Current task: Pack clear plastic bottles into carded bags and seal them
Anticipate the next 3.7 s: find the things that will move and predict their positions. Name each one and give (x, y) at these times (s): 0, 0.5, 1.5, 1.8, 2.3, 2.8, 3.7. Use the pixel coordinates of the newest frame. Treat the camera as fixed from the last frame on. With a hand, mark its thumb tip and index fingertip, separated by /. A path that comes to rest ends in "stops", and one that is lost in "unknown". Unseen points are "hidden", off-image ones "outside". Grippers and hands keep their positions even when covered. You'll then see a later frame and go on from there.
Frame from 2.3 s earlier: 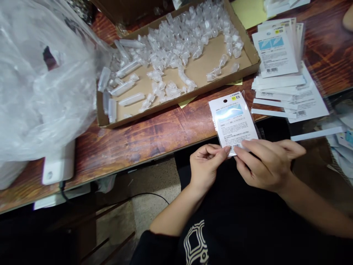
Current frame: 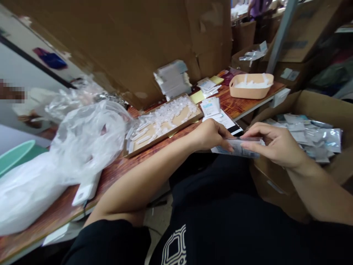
carded clear bag with printed label: (238, 147) (290, 139) hidden hidden hidden hidden hidden
shallow cardboard tray of clear bottles: (163, 124) (163, 124) (163, 124) (157, 123) (152, 122) (152, 122) (154, 121)
left hand: (233, 151)/(236, 142) (289, 147)/(295, 142) (187, 129)/(188, 127) (179, 129)/(177, 127) (175, 123)/(174, 125) (175, 122)/(173, 125) (120, 147)/(122, 146)
right hand: (241, 144)/(241, 139) (301, 143)/(298, 140) (251, 140)/(251, 126) (227, 118)/(226, 110) (200, 117)/(203, 116) (174, 150)/(173, 141) (179, 146)/(175, 146)

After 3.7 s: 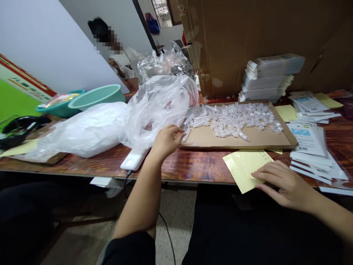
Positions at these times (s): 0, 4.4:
yellow sticker sheet: (248, 169) (211, 149)
left hand: (184, 134)/(185, 134) (183, 129)/(186, 123)
right hand: (258, 181)/(252, 177) (161, 108)/(165, 110)

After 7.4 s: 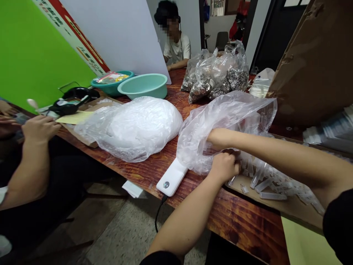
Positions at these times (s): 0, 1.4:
large translucent plastic bag of bottles: (223, 129) (220, 94)
left hand: (236, 162)/(236, 157) (200, 93)/(199, 99)
right hand: (213, 144)/(208, 143) (253, 145)/(248, 134)

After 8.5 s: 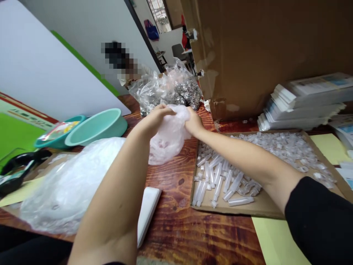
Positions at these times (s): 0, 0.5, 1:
large translucent plastic bag of bottles: (170, 132) (183, 122) (194, 120)
left hand: (173, 114)/(170, 110) (176, 120)/(175, 118) (195, 137)/(191, 116)
right hand: (180, 120)/(179, 110) (184, 119)/(185, 113) (199, 140)/(202, 133)

